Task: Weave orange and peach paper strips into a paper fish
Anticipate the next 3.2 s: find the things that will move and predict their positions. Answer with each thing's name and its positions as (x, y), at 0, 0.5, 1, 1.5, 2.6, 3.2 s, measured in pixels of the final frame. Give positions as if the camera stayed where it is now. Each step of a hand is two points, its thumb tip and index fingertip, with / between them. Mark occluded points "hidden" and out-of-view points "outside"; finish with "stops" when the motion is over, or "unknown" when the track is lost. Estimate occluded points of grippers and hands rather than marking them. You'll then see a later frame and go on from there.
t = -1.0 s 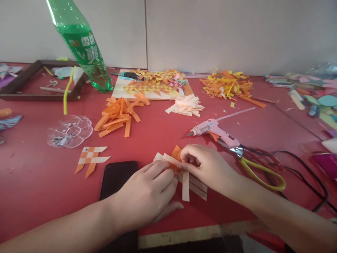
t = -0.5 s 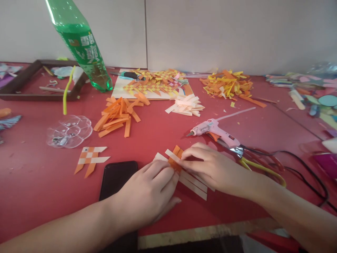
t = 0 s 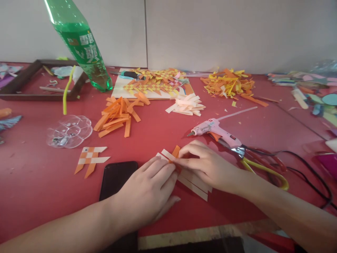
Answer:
left hand: (178, 195)/(176, 175) (178, 190)/(176, 178) stops
right hand: (185, 162)/(170, 165) (184, 163)/(170, 166) (185, 163)/(169, 164) (183, 163)/(170, 166) (183, 164)/(174, 164) (187, 163)/(177, 168)

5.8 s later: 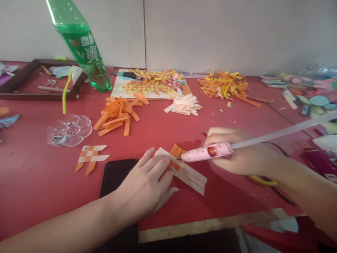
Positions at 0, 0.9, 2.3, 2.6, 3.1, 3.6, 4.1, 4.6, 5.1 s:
pink hot glue gun: hidden (202, 149) (209, 123) stops
left hand: (174, 186)/(171, 174) (174, 186)/(171, 173) (175, 186)/(171, 174) (172, 180)/(171, 174) (157, 180)/(171, 172) (159, 180)/(173, 174) (161, 182)/(175, 166) stops

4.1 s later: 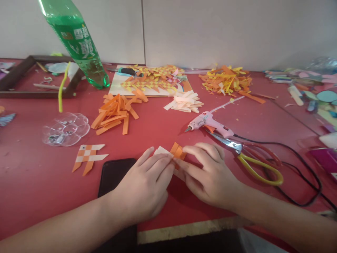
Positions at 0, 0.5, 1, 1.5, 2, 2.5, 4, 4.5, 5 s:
left hand: (160, 182)/(175, 166) (161, 183)/(172, 167) (160, 182)/(174, 165) (160, 181)/(174, 164) (160, 181)/(175, 164) (160, 180)/(173, 165) (175, 142)/(167, 135) (183, 158)/(181, 148) (179, 155)/(174, 151)
right hand: (188, 171)/(177, 162) (185, 170)/(176, 161) (187, 169)/(174, 161) (189, 167)/(175, 161) (185, 165)/(177, 161) (179, 167)/(176, 164) (181, 153)/(187, 147) (185, 146)/(186, 146) (187, 152)/(184, 154)

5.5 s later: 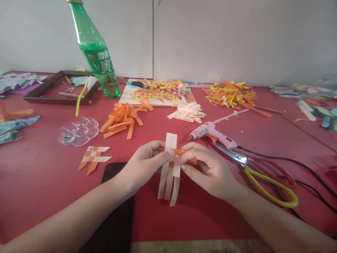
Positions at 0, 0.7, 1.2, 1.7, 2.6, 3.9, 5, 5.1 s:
woven orange and peach paper strips: (173, 164) (169, 158) (165, 150) (164, 148) (165, 151) (166, 152) (174, 165) (174, 170)
pink hot glue gun: (211, 131) (211, 128) (227, 137) (224, 147) (217, 167) (229, 147) (210, 135) (210, 135)
left hand: (176, 150)/(175, 151) (176, 152)/(173, 151) (170, 144)/(167, 143) (169, 145)/(165, 142) (171, 147)/(168, 146) (170, 147)/(169, 145) (182, 162)/(174, 161) (185, 170)/(177, 167)
right hand: (184, 164)/(181, 166) (222, 135)/(220, 132) (213, 146)/(212, 146) unknown

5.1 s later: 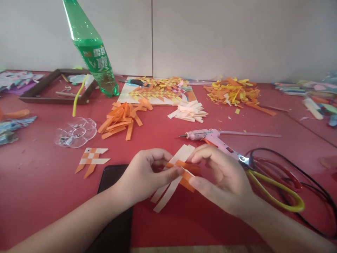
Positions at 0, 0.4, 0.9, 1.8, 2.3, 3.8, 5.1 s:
woven orange and peach paper strips: (175, 174) (178, 177) (177, 182) (178, 188) (178, 181) (185, 165) (179, 165)
left hand: (187, 174)/(178, 170) (187, 172)/(180, 174) (187, 173)/(181, 180) (189, 175)/(184, 185) (183, 163)/(181, 172) (184, 167)/(178, 160) (177, 164)/(174, 157)
right hand: (192, 173)/(196, 167) (190, 163)/(196, 168) (188, 166)/(195, 169) (187, 177)/(193, 185) (186, 174)/(198, 181) (197, 154)/(197, 147) (188, 176)/(182, 176)

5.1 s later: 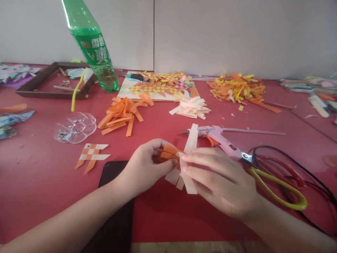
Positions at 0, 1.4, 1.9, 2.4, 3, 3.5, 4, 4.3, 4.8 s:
woven orange and peach paper strips: (181, 162) (177, 147) (175, 147) (172, 145) (172, 147) stops
pink hot glue gun: (216, 134) (216, 128) (245, 116) (231, 158) (220, 163) (219, 165) (220, 166) (221, 165) hidden
left hand: (178, 161)/(175, 154) (174, 146)/(168, 141) (173, 147)/(166, 141) (167, 146)/(161, 136) (167, 149)/(164, 142) (167, 149)/(166, 143) (165, 151)/(167, 145) (167, 149)/(166, 144) (168, 149)/(166, 143)
right hand: (190, 173)/(184, 173) (223, 138)/(222, 136) (223, 132)/(225, 137) (211, 155)/(205, 156) (212, 157)/(211, 159) (213, 158)/(213, 162) (214, 160)/(215, 163) (213, 160)/(217, 164) unknown

